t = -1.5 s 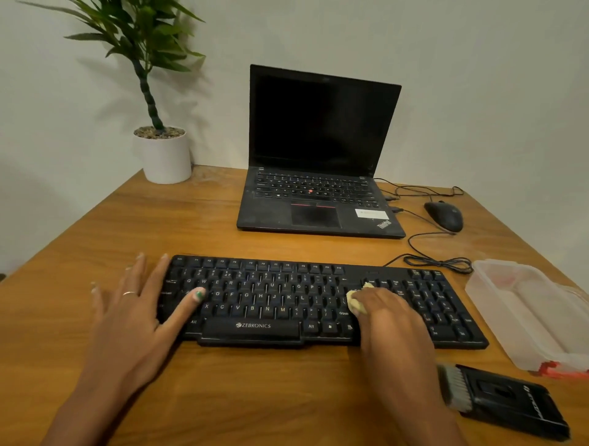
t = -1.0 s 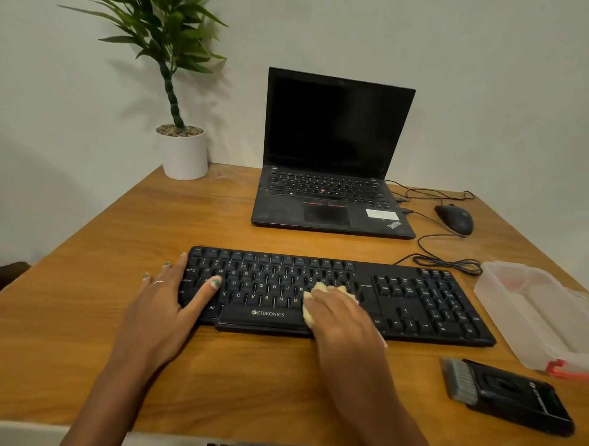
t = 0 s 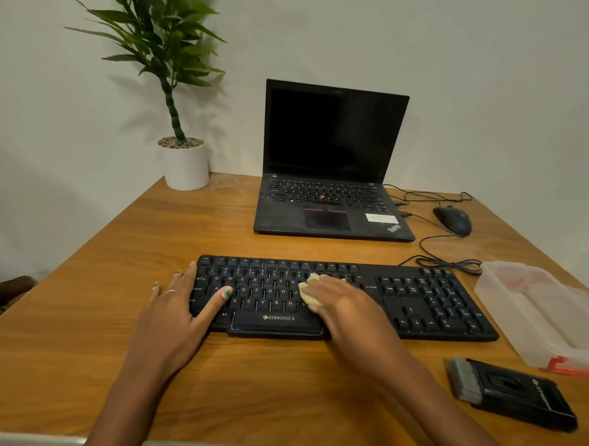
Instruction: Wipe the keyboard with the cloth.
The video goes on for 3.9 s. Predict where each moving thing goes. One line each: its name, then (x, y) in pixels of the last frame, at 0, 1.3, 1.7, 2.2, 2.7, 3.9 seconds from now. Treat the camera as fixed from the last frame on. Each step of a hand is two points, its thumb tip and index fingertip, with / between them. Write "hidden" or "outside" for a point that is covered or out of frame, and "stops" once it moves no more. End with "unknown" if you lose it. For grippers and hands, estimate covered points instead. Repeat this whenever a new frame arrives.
pale yellow cloth: (314, 292) (309, 275) (329, 272) (297, 302) (257, 315) (270, 292)
left hand: (225, 288)/(194, 257) (249, 333)/(198, 250) (253, 341)/(201, 246) (252, 340)/(200, 245) (253, 338)/(199, 244) (255, 336)/(194, 243)
right hand: (311, 299)/(297, 276) (315, 279)/(300, 263) (334, 274)/(320, 259) (306, 307)/(284, 283) (261, 330)/(237, 311) (275, 298)/(255, 275)

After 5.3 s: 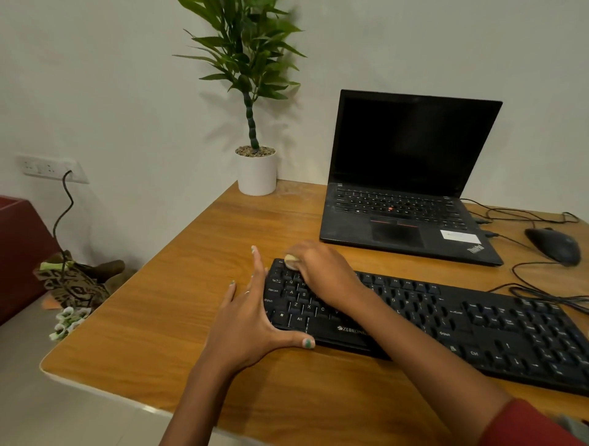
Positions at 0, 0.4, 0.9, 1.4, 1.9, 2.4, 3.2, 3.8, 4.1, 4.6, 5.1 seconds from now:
pale yellow cloth: (293, 262) (293, 265) (306, 287) (275, 299) (305, 309) (341, 323) (363, 273) (341, 265) (378, 269) (401, 274) (410, 279)
left hand: (320, 338)/(249, 240) (321, 337)/(243, 240) (310, 334)/(241, 239) (306, 339)/(241, 240) (311, 340)/(247, 241) (309, 343)/(248, 242) (331, 346)/(310, 265) (327, 347)/(307, 263) (328, 348)/(308, 265) (327, 349)/(309, 269) (333, 353)/(313, 271)
right hand: (295, 260)/(289, 263) (291, 263)/(284, 250) (268, 317)/(254, 281) (282, 310)/(258, 302) (307, 323)/(279, 307) (351, 331)/(319, 320) (339, 256)/(328, 260) (317, 258)/(308, 258) (353, 265)/(342, 264) (378, 267)/(368, 267) (384, 269)/(374, 269)

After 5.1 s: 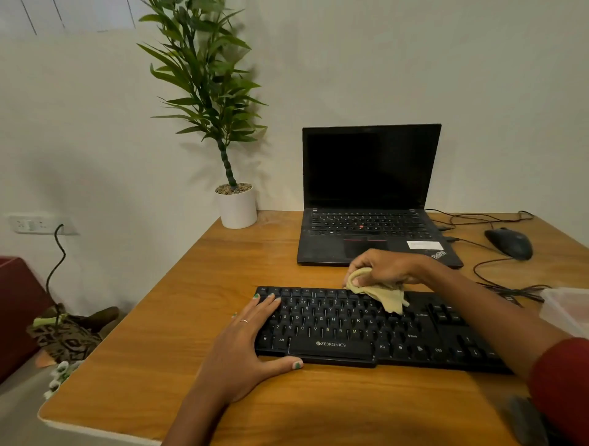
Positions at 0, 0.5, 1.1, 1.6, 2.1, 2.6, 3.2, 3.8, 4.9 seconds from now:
pale yellow cloth: (379, 291) (459, 295) (459, 298) (456, 302) (494, 315) (489, 350) (461, 361) (492, 309) (491, 328)
left hand: (305, 367)/(286, 294) (332, 376)/(301, 288) (435, 360)/(394, 294) (427, 361)/(390, 295) (424, 361)/(387, 294) (423, 360)/(386, 293) (425, 361)/(386, 294) (422, 358)/(382, 290) (423, 359)/(380, 287)
right hand: (355, 284)/(347, 285) (431, 287)/(417, 286) (430, 289)/(417, 288) (424, 296)/(414, 291) (464, 301)/(458, 296) (476, 340)/(452, 333) (458, 348)/(437, 341) (471, 280)/(466, 283) (496, 319)/(499, 296)

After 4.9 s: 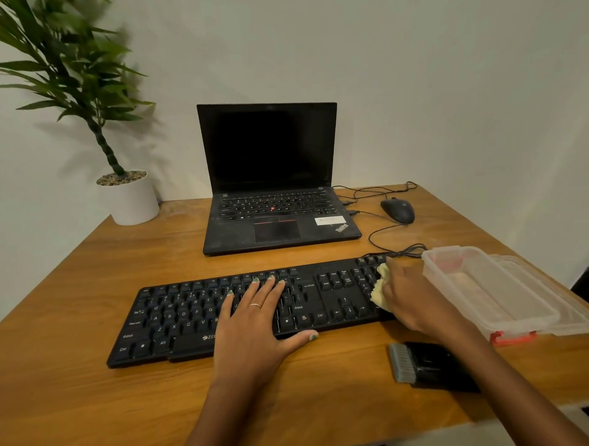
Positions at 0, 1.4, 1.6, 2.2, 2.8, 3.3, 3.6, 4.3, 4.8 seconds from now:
pale yellow cloth: (381, 288) (347, 326) (368, 316) (308, 330) (274, 335) (181, 367) (236, 350) (213, 358) (136, 383)
black external keyboard: (274, 305) (274, 305) (272, 303) (280, 300) stops
left hand: (318, 331)/(283, 268) (225, 293)/(201, 267) (180, 308)/(147, 291) (175, 318)/(149, 290) (175, 319)/(148, 291) (149, 315)/(143, 288) (141, 314)/(135, 288) (117, 310)/(131, 289) (75, 302)/(133, 293)
right hand: (383, 279)/(386, 258) (349, 317)/(343, 291) (370, 321)/(373, 292) (307, 340)/(297, 311) (283, 356)/(268, 327) (192, 372)/(174, 344) (239, 376)/(228, 339) (208, 355)/(196, 332) (133, 376)/(108, 334)

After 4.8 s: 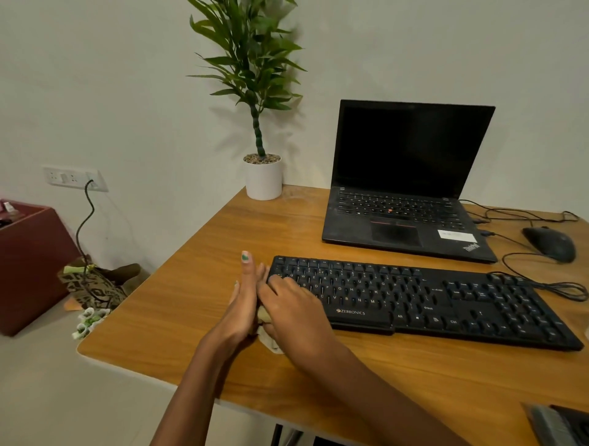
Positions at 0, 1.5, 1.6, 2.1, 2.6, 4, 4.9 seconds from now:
pale yellow cloth: (266, 331) (264, 279) (263, 284) (264, 296) (281, 264) (449, 393) (449, 393)
black external keyboard: (414, 301) (414, 301) (414, 301) (414, 301) (414, 301) (420, 301) (452, 279)
left hand: (249, 252)/(269, 257) (310, 296)/(220, 241) (311, 296)/(221, 240) (309, 299)/(222, 240) (308, 297)/(223, 240) (335, 327)/(302, 260) (372, 293)/(340, 242)
right hand: (265, 325)/(254, 284) (272, 272)/(253, 275) (271, 274)/(250, 281) (272, 284)/(247, 294) (288, 263)/(265, 266) (452, 360)/(434, 315) (482, 325)/(469, 290)

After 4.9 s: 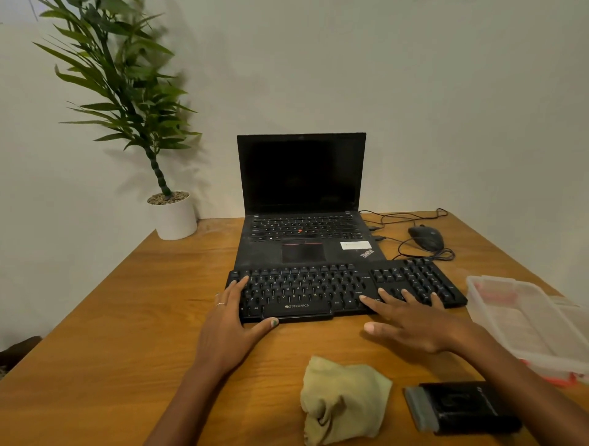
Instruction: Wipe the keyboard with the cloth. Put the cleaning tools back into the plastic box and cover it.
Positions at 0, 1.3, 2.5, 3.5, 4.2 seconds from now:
pale yellow cloth: (342, 400) (342, 400) (392, 351) (383, 316) (340, 395)
black cleaning brush with grey bristles: (463, 407) (463, 407) (457, 373) (456, 380) (456, 380)
left hand: (277, 318)/(245, 273) (308, 352)/(319, 343) (395, 358)/(388, 325) (350, 307)/(337, 301) (313, 416)/(304, 404)
right hand: (363, 327)/(360, 295) (440, 340)/(419, 333) (427, 330)/(414, 351) (398, 262)/(383, 261) (382, 379)/(382, 396)

